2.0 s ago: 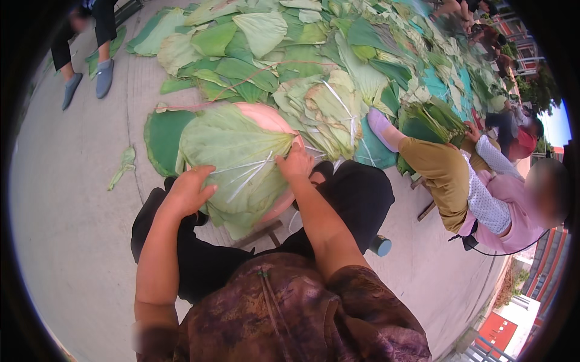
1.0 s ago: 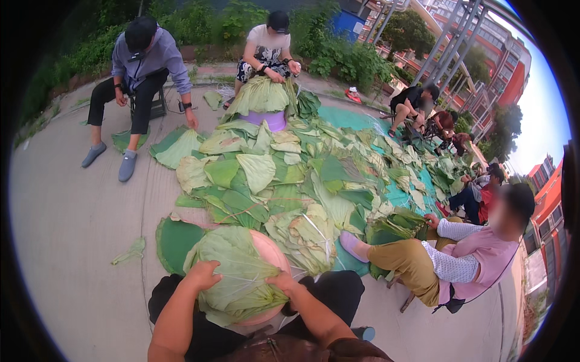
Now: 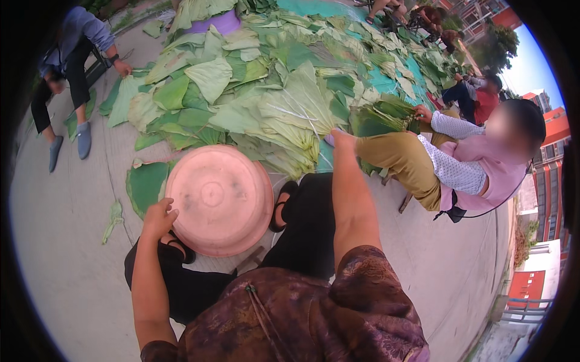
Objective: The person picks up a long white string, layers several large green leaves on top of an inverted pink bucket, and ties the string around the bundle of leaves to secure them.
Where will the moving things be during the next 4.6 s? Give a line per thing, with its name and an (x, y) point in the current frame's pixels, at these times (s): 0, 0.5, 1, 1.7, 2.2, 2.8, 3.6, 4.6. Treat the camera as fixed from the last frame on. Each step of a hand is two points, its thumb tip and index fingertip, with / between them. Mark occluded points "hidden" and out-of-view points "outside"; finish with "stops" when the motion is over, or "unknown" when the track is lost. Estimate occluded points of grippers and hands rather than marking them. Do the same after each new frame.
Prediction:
tied bundle of pale green leaves: (285, 110) (287, 125) stops
right hand: (330, 125)/(336, 130) (300, 155)/(300, 147) (254, 244)/(250, 241) (257, 237)/(253, 234) (259, 239)/(255, 236) (260, 241)/(257, 239) stops

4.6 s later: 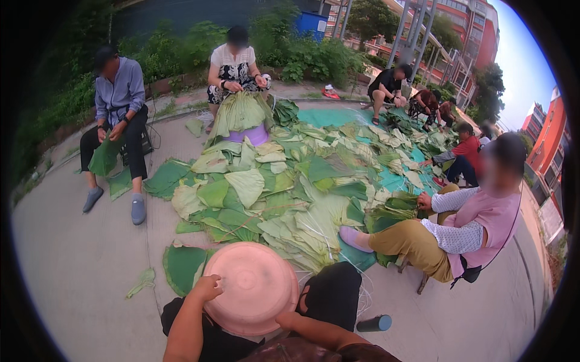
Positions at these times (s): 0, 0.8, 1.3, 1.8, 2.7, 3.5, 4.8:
left hand: (221, 288)/(218, 274) (190, 271)/(185, 256) (213, 275)/(208, 263) unknown
right hand: (282, 319)/(279, 319) (324, 278)/(325, 269) (341, 283)/(339, 282) (340, 298)/(330, 307) (347, 289)/(335, 296) (345, 292)/(337, 303) (351, 286)/(337, 291)

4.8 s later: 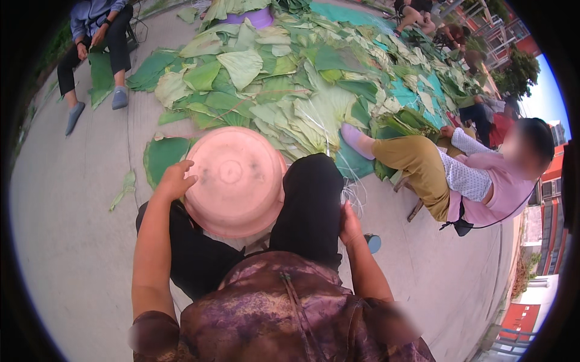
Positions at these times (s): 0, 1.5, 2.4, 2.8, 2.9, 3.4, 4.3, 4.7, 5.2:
long white string: hidden hidden hidden (322, 207) (324, 209) (378, 198) (398, 200) (396, 205) (394, 205)
left hand: (196, 176)/(192, 161) (184, 185)/(182, 173) (224, 195)/(225, 185) (214, 202)/(216, 194) (216, 198)/(220, 189) (232, 173)/(235, 162) (220, 151)/(222, 142) (216, 155)/(218, 145) (213, 154)/(215, 146)
right hand: (348, 200)/(332, 201) (309, 219)/(309, 220) (320, 198)/(320, 195) (316, 197)/(316, 196) (321, 197)/(321, 197) (387, 194)/(387, 190) (412, 198)/(410, 194) (410, 206)/(408, 201) unknown

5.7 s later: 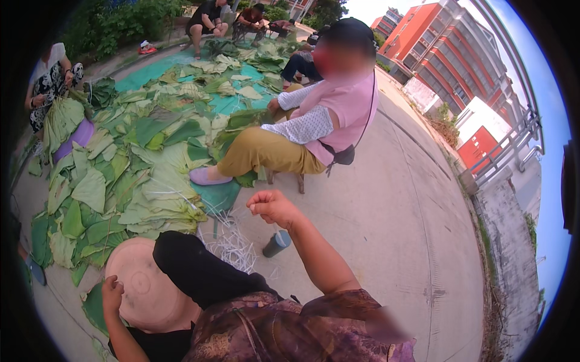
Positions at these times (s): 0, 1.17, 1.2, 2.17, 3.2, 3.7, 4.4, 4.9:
long white string: (243, 211) (223, 261) (223, 262) (205, 243) (131, 267) (128, 286) (141, 304) (148, 307)
left hand: (120, 283)/(117, 275) (218, 261)/(222, 258) (219, 261)/(222, 258) (159, 216)/(168, 212) unknown
right hand: (253, 207)/(250, 204) (223, 249)/(216, 242) (223, 248)/(216, 241) (212, 248)/(207, 248) (219, 188)/(222, 188) (179, 188)/(180, 187) (156, 254)/(147, 250) (161, 265)/(159, 263)

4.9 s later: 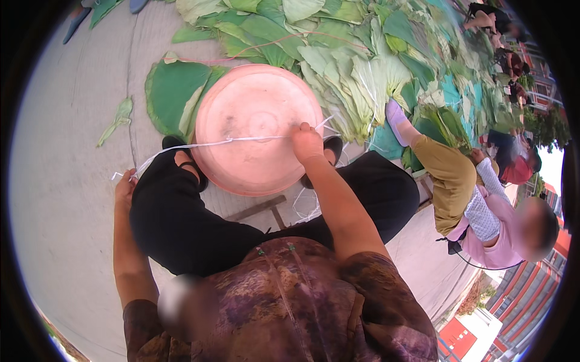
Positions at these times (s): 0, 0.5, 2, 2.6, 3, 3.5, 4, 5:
long white string: (230, 139) (241, 138) (253, 137) (240, 140) stops
dark green fan-shaped leaf with pale spotted underside: (174, 95) (174, 95) (174, 95) (174, 95) (174, 95) (178, 95) (147, 74) (163, 108)
wide pale green veined leaf: hidden hidden hidden hidden (152, 45) (173, 40) (112, 24) (55, 202)
left hand: (128, 167)/(135, 167) (110, 167)/(113, 172) (244, 167)/(240, 137) (138, 71)/(147, 61) (118, 97)/(129, 86) (127, 95)/(135, 88) (147, 90)/(154, 91) (161, 107)/(166, 79)
right hand: (299, 136)/(299, 132) (301, 141)/(301, 134) (288, 150)/(286, 135) (283, 147)/(276, 134) (227, 90)/(227, 80) (212, 74)/(216, 68) (178, 58)/(174, 51) (217, 115)/(232, 108)

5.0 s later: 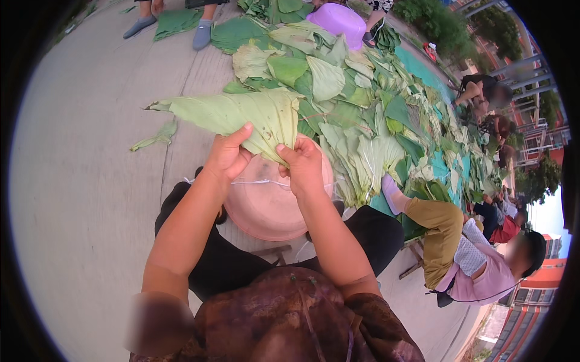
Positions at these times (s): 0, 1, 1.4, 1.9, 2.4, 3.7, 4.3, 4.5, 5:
dark green fan-shaped leaf with pale spotted underside: (258, 122) (272, 161) (274, 174) (274, 180) (271, 180) (301, 209) stops
wide pale green veined leaf: (213, 110) (184, 99) (179, 106) (202, 99) (190, 99) (184, 95) (230, 99) (254, 95) (310, 129)
bright green fan-shaped leaf with light underside: (219, 134) (219, 134) (219, 134) (219, 134) (219, 134) (240, 144) (272, 178) (275, 177) (278, 192)
left hand: (252, 123)/(252, 109) (198, 114)/(198, 111) (187, 115)/(187, 113) (196, 114)/(196, 111) (187, 114)/(188, 111) (183, 111)/(185, 107) (221, 116)/(221, 113) (239, 113)/(241, 111) (264, 136)/(264, 130)
right hand: (280, 144)/(288, 144) (318, 192)/(315, 184) (324, 195)/(320, 190) (314, 190)/(323, 174) (292, 201)/(289, 184) (290, 132)/(289, 121) (321, 176)/(320, 168) (327, 169)/(336, 160) (290, 148)/(288, 141)

